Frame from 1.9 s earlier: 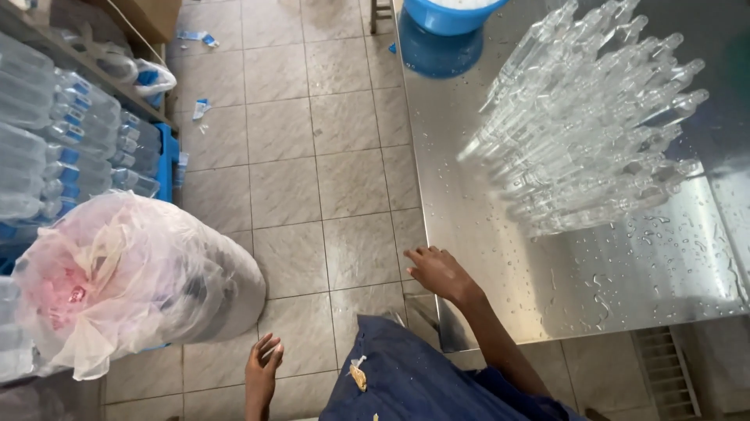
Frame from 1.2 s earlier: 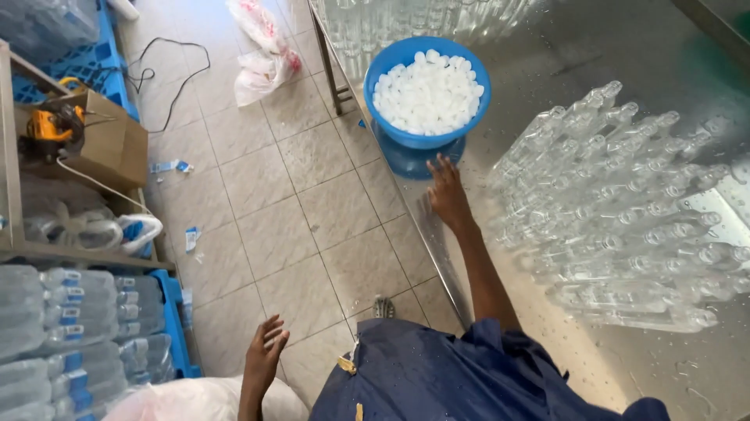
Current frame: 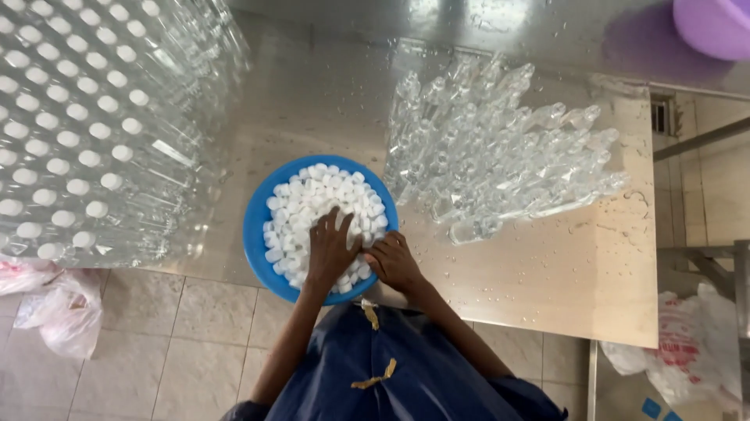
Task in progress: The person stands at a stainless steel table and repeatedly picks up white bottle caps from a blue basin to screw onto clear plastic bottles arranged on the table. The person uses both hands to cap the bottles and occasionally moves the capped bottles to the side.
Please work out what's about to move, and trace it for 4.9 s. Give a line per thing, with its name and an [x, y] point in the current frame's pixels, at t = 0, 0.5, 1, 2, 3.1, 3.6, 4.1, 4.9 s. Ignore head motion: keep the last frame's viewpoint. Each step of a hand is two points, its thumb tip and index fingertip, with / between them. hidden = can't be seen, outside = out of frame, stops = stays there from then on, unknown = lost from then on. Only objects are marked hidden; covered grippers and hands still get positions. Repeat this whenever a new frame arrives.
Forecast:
handful of white caps: hidden [336, 208] [315, 210] [320, 218] [345, 209] [335, 198] [343, 214] [326, 201]
white bottle cap: hidden hidden hidden hidden hidden hidden [388, 160] [406, 141]
left hand: [360, 237]/[351, 216] [343, 211]/[334, 197] [313, 196]/[315, 189] [322, 196]/[333, 195] [341, 176]/[354, 180] [332, 184]/[340, 180] [341, 187]/[349, 188] [324, 174]/[332, 175]
right hand: [362, 257]/[364, 251] [360, 238]/[363, 237] [352, 218]/[348, 199] [412, 172]/[416, 158] [348, 211]/[348, 185] [325, 217]/[330, 211] [386, 153]/[387, 150] [403, 134]/[406, 134]

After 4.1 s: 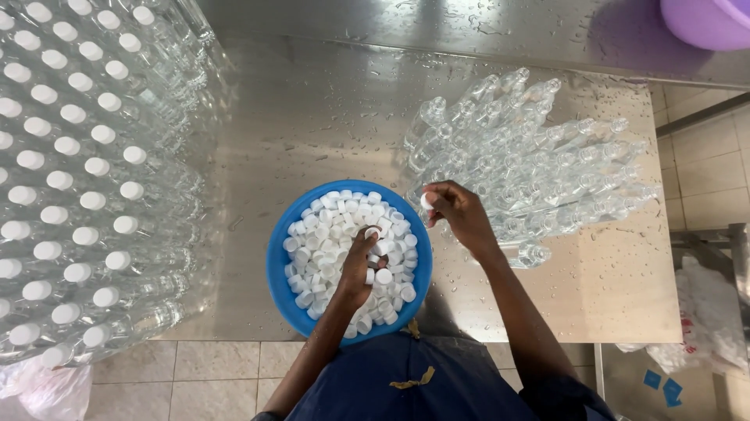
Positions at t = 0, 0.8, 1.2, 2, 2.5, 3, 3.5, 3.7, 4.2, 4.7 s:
handful of white caps: [380, 260] [360, 248] [359, 244] [375, 245] [373, 255] [352, 252] [354, 247] [362, 245] [366, 245] [357, 246]
white bottle cap: [427, 201] [438, 173] stops
white bottle cap: hidden hidden hidden hidden [382, 233] [464, 156] [458, 155] stops
white bottle cap: hidden hidden hidden hidden hidden hidden hidden hidden [369, 254] [443, 128]
left hand: [375, 231]/[381, 229] [354, 219]/[361, 217] [353, 220]/[362, 216] [369, 212]/[384, 216] [364, 222]/[379, 226] [343, 224]/[356, 223] [345, 217]/[358, 217] [352, 217]/[363, 217] [354, 214]/[371, 215] [347, 218]/[362, 217]
right hand: [428, 196]/[424, 190] [437, 169]/[436, 166] [437, 175]/[437, 170] [437, 174]/[437, 169] [386, 230]/[384, 221] [463, 146]/[466, 144] [456, 156]/[453, 151] [454, 154]/[450, 151] [362, 262]/[361, 243] [440, 134]/[442, 120]

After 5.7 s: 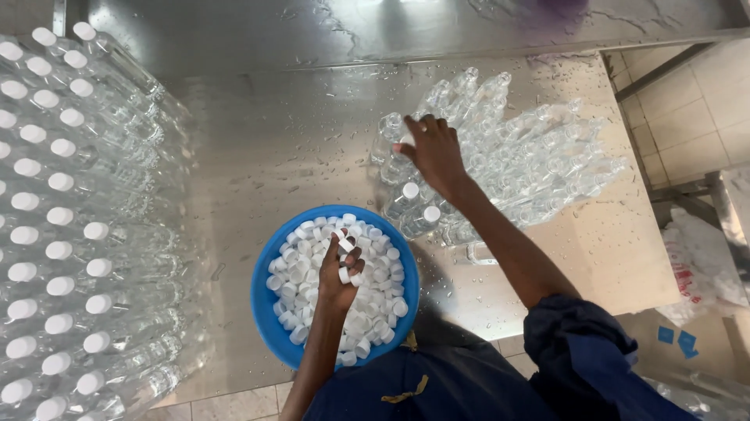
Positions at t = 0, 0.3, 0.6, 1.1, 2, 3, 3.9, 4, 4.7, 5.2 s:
handful of white caps: [348, 260] [343, 255] [343, 260] [341, 263] [356, 254] [340, 267] [364, 280] [365, 275] [344, 273] [375, 273]
white bottle cap: hidden hidden hidden hidden hidden hidden [387, 238] [414, 206] [455, 167] [459, 167]
left hand: [332, 235]/[345, 233] [337, 232]/[355, 233] [334, 238]/[347, 244] [327, 240]/[336, 239] [349, 235]/[367, 225] [336, 243]/[346, 233] [373, 253]/[376, 239] [369, 242]/[379, 235] [340, 247]/[354, 235] [381, 246]/[385, 252]
right hand: [397, 147]/[404, 121] [339, 295]/[337, 269] [339, 281]/[338, 265] [396, 121]/[395, 113] [387, 139]/[387, 116] [423, 115]/[421, 115] [385, 248]/[377, 229] [412, 220]/[408, 196] [451, 167]/[445, 165] [434, 205]/[433, 179]

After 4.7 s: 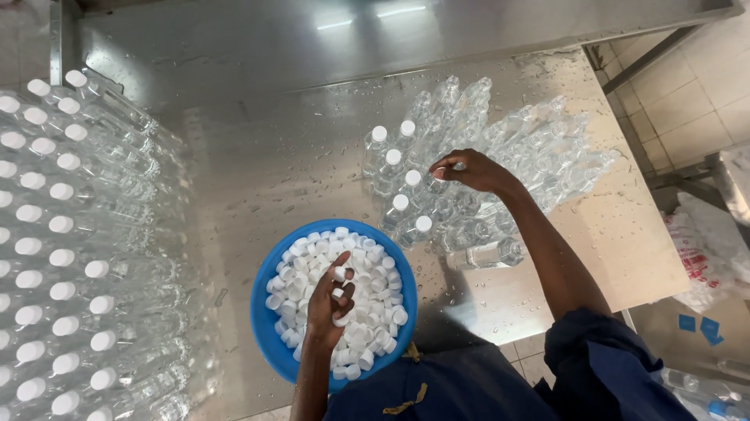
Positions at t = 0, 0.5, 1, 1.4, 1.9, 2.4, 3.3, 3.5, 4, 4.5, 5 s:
handful of white caps: [340, 292] [369, 289] [356, 301] [339, 300] [371, 296] [388, 320] [339, 314] [361, 306] [380, 307] hidden hidden
white bottle cap: hidden hidden hidden hidden hidden [402, 272] [471, 198] [467, 198] [474, 197] stops
white bottle cap: hidden hidden hidden hidden hidden hidden hidden hidden hidden [411, 291] [490, 228]
left hand: [332, 267]/[347, 253] [373, 262]/[378, 267] [348, 259]/[367, 266] [333, 273]/[338, 267] [375, 273]/[380, 256] [396, 273]/[412, 255] [333, 268]/[342, 262] [353, 264]/[359, 260] [381, 263]/[389, 264] [378, 255]/[403, 256] [301, 290]/[300, 280]
right hand: [435, 174]/[430, 173] [420, 216]/[417, 190] [434, 220]/[432, 202] [437, 201]/[441, 197] [438, 200]/[438, 193] [400, 281]/[399, 264] [469, 197]/[462, 196] [460, 199]/[459, 194] [384, 320]/[375, 304] [411, 303]/[402, 284] [487, 242]/[482, 225]

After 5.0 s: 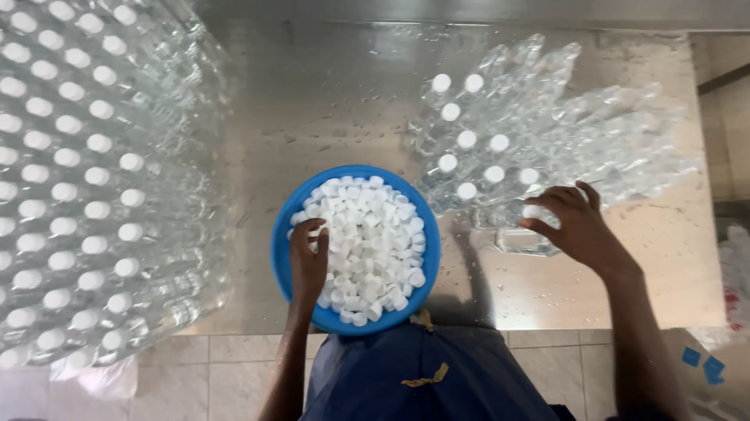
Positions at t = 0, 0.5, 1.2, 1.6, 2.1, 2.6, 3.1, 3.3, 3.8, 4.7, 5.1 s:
handful of white caps: hidden hidden hidden [348, 250] [397, 276] [292, 274] [352, 262] [374, 254] [457, 264] [476, 279] [474, 274]
white bottle cap: hidden hidden hidden hidden hidden [547, 254] [547, 236] [545, 238] [558, 237] [564, 237] [564, 237]
white bottle cap: hidden hidden hidden hidden hidden hidden hidden hidden hidden [534, 257] [555, 239]
left hand: [324, 231]/[324, 221] [370, 218]/[344, 191] [355, 235]/[358, 220] [346, 222]/[350, 211] [411, 267]/[397, 229] [268, 253]/[266, 233] [350, 236]/[350, 223] [374, 228]/[371, 219] [466, 236]/[465, 228] [500, 252]/[498, 231] [496, 250]/[496, 230]
right hand: [525, 226]/[524, 208] [526, 210]/[515, 207] [523, 222]/[535, 199] [426, 269]/[423, 250] [405, 266]/[405, 248] [554, 251]/[550, 241] [556, 233]/[547, 225] [554, 233]/[541, 231] [560, 233]/[561, 225] [516, 267]/[509, 244] [542, 248]/[536, 227]

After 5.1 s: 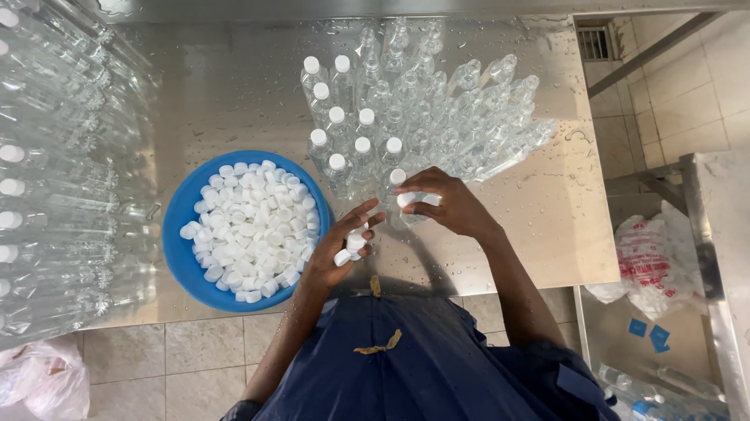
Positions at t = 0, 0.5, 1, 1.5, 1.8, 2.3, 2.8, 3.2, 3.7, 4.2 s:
handful of white caps: [353, 244] [324, 240] [324, 235] [341, 230] [348, 232] [351, 225] [351, 228] [359, 220] [354, 221] [303, 229]
white bottle cap: [405, 200] [440, 172] stops
white bottle cap: hidden hidden hidden hidden hidden hidden hidden hidden [369, 169] [400, 114]
left hand: [367, 219]/[376, 202] [327, 214]/[330, 206] [326, 209]/[328, 204] [342, 202]/[349, 199] [349, 222]/[355, 199] [344, 198]/[356, 203] [348, 200]/[360, 199] [353, 190]/[366, 201] [345, 184]/[370, 192] [288, 201]/[304, 211]
right hand: [402, 212]/[397, 193] [436, 182]/[433, 168] [427, 174]/[431, 169] [436, 173]/[433, 155] [344, 254]/[339, 231] [425, 146]/[419, 129] [415, 138]/[416, 135] [419, 138]/[422, 131] [372, 183]/[366, 163] [396, 119]/[393, 112]

